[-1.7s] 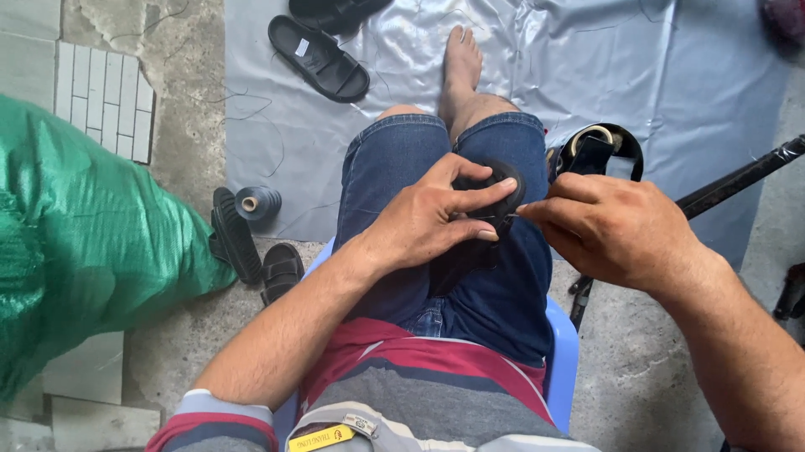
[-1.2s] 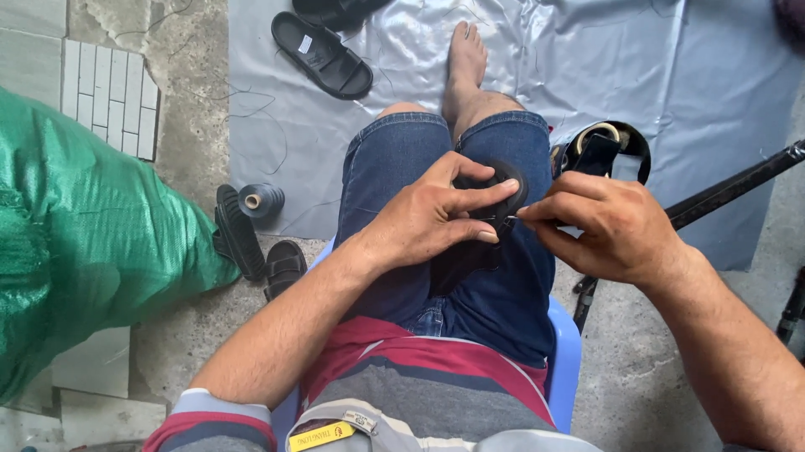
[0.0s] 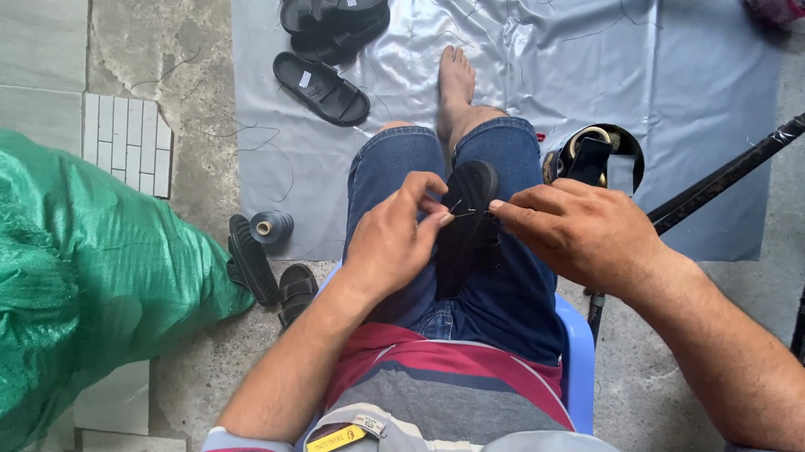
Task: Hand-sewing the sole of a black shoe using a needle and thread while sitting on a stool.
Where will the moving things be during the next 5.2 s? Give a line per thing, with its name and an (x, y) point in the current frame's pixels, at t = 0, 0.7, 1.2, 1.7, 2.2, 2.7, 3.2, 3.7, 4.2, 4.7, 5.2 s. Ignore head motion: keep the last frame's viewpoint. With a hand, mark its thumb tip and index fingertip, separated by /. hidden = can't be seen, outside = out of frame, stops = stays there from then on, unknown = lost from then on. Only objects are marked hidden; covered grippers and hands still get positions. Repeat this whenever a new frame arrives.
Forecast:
wooden-handled sewing awl: (485, 212) (516, 217) (542, 222) (533, 229) (525, 236) (538, 180) (551, 170) (553, 174) (516, 215) (490, 217) (500, 212)
strand of sewing thread: (460, 211) hidden hidden hidden (469, 228) (454, 215) (475, 205) (468, 211) (465, 211) (505, 200) (516, 198)
left hand: (449, 220)/(450, 198) (452, 230)/(488, 189) (479, 225)/(484, 217) (461, 244)/(475, 242) (433, 228)/(446, 204) (431, 256)/(451, 220) (451, 213)/(459, 186) (411, 217)/(427, 191) (416, 218)/(426, 175) (475, 233)/(486, 179) (485, 232)/(495, 176)
right hand: (512, 222)/(494, 208) (581, 216)/(533, 177) (501, 221)/(494, 205) (487, 229)/(487, 210) (486, 231)/(491, 225) (508, 188)/(509, 193) (517, 176)/(517, 183) (525, 179)/(526, 183) (556, 230)/(534, 209) (525, 235)/(497, 213) (538, 232)/(508, 214)

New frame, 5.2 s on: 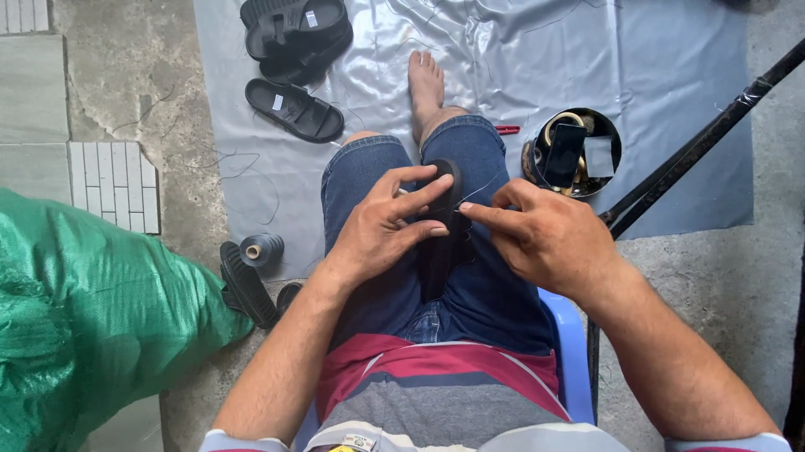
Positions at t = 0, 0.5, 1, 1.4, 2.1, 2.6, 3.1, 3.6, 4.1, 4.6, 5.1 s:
wooden-handled sewing awl: (458, 210) (477, 203) (476, 204) (465, 206) (459, 210) (459, 214) (463, 219) (467, 224) (478, 206) (489, 189) (498, 201)
strand of sewing thread: (473, 193) (496, 184) (496, 184) (434, 228) (447, 206) (476, 192) (464, 196) (415, 210) (429, 210) (445, 210) (446, 208)
left hand: (445, 230)/(446, 175) (465, 224)/(464, 171) (463, 224)/(457, 165) (416, 251)/(419, 241) (433, 223)/(450, 190) (447, 230)/(463, 185) (430, 234)/(426, 190) (339, 242)/(344, 216) (430, 234)/(423, 191) (451, 237)/(427, 173) (447, 233)/(428, 172)
right hand: (497, 224)/(465, 210) (499, 212)/(481, 204) (483, 211)/(475, 201) (484, 218)/(472, 210) (480, 224)/(464, 208) (495, 240)/(465, 216) (539, 238)/(515, 203) (497, 243)/(470, 220) (475, 225)/(463, 193) (461, 188)/(459, 176) (460, 200)/(454, 191)

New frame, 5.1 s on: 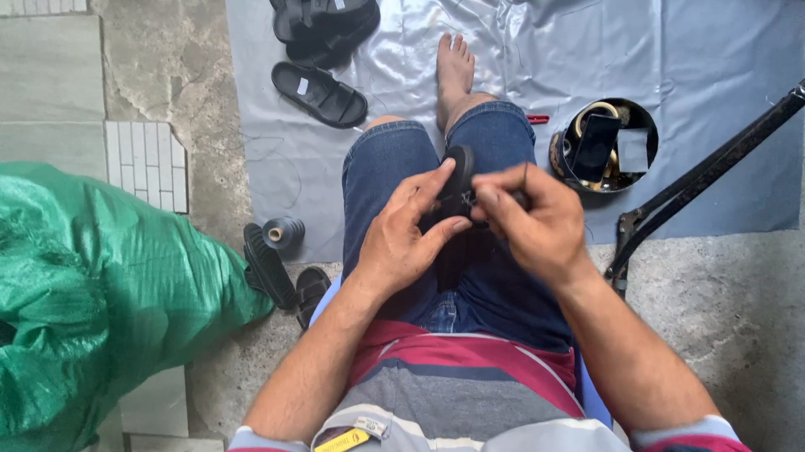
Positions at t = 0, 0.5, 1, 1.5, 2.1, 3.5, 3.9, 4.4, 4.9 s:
wooden-handled sewing awl: (522, 193) (562, 184) (545, 176) (544, 166) hidden (489, 198) (482, 198) stops
strand of sewing thread: (467, 198) (467, 202) (429, 235) (467, 201) (437, 202) (457, 198) (457, 198) (444, 206) (453, 201)
left hand: (467, 224)/(450, 161) (421, 216)/(432, 194) (396, 275)/(409, 278) (448, 221)/(448, 188) (319, 180)/(340, 192) (468, 213)/(468, 166) (471, 212)/(466, 162) (426, 223)/(428, 212) (442, 206)/(444, 185)
right hand: (482, 190)/(477, 182) (522, 180)/(516, 171) (506, 174)/(499, 166) (509, 164)/(502, 161) (565, 176)/(549, 149) (516, 208)/(491, 196) (499, 208)/(485, 199) (496, 213)/(485, 203) (496, 220)/(485, 206)

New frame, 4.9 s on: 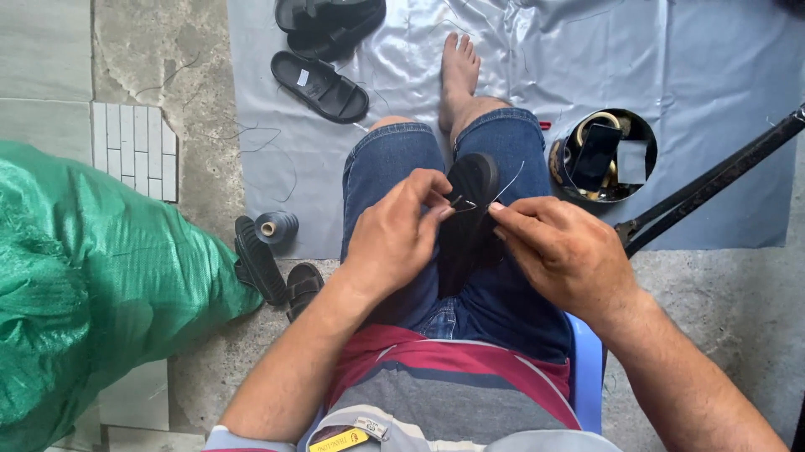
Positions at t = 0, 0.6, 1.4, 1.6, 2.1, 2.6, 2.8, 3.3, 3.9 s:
black slide sandal: (468, 223) (471, 231) (471, 231) (468, 230) (459, 226) (460, 220) (462, 221) (467, 226) (496, 203)
wooden-handled sewing awl: (485, 207) (549, 194) hidden hidden hidden (538, 201) (538, 201) (552, 215) (605, 227)
strand of sewing thread: (462, 207) (512, 201) (484, 203) (483, 205) (444, 213) (475, 202) (477, 203) (490, 208) hidden
left hand: (449, 212)/(453, 190) (462, 223)/(488, 183) (473, 200)/(477, 195) (465, 206)/(469, 193) (362, 249)/(396, 253) (447, 214)/(457, 188) (444, 213)/(459, 190) (451, 238)/(451, 184) (510, 238)/(526, 169)
right hand: (505, 229)/(494, 214) (583, 238)/(547, 196) (516, 200)/(499, 198) (503, 212)/(495, 206) (477, 253)/(477, 250) (506, 196)/(506, 202) (507, 194)/(507, 203) (527, 204)/(521, 207) (627, 196)/(623, 196)

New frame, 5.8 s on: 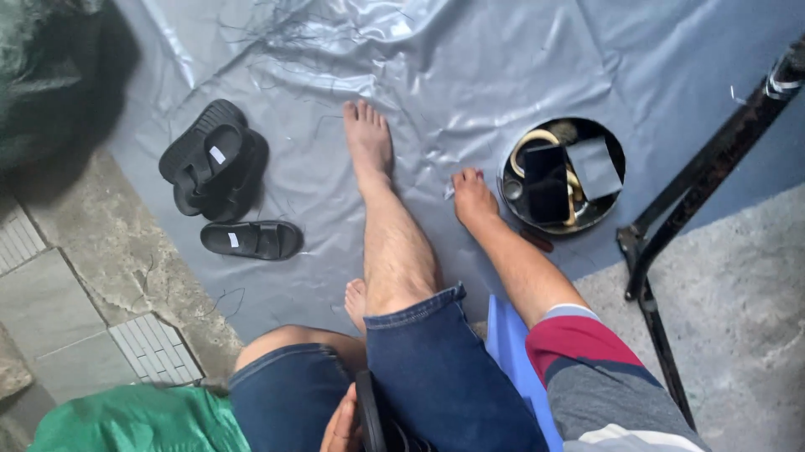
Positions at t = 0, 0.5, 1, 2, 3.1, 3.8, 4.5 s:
black slide sandal: hidden (387, 404) (367, 449) outside (420, 429) (416, 413) outside
red thread snips: (463, 183) (450, 218) (462, 433) outside outside outside (503, 330)
strand of sewing thread: hidden (307, 429) (308, 447) outside outside outside hidden
right hand: (460, 192)/(454, 181) (453, 219)/(456, 207) (489, 381)/(482, 352) outside outside outside (503, 305)/(500, 294)

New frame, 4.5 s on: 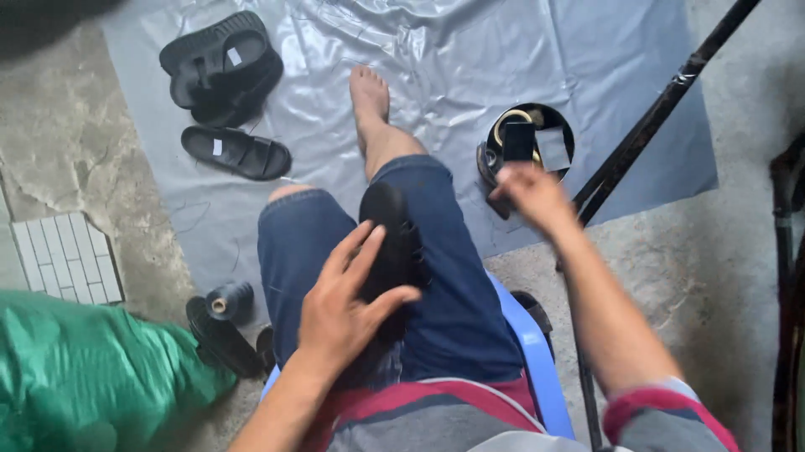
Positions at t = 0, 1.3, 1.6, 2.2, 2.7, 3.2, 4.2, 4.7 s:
black slide sandal: (391, 257) (385, 240) (376, 257) stops
red thread snips: (501, 186) (476, 189) stops
yellow cigarette pack: hidden outside outside outside (363, 441) (378, 426) (399, 415) (485, 224)
left hand: (412, 288)/(381, 228) (393, 279)/(351, 209) (352, 356)/(345, 305) outside outside (328, 447)/(334, 441) outside/(320, 451) (285, 226)/(278, 188)
right hand: (496, 182)/(493, 178) outside outside outside outside outside outside (469, 195)/(475, 202)

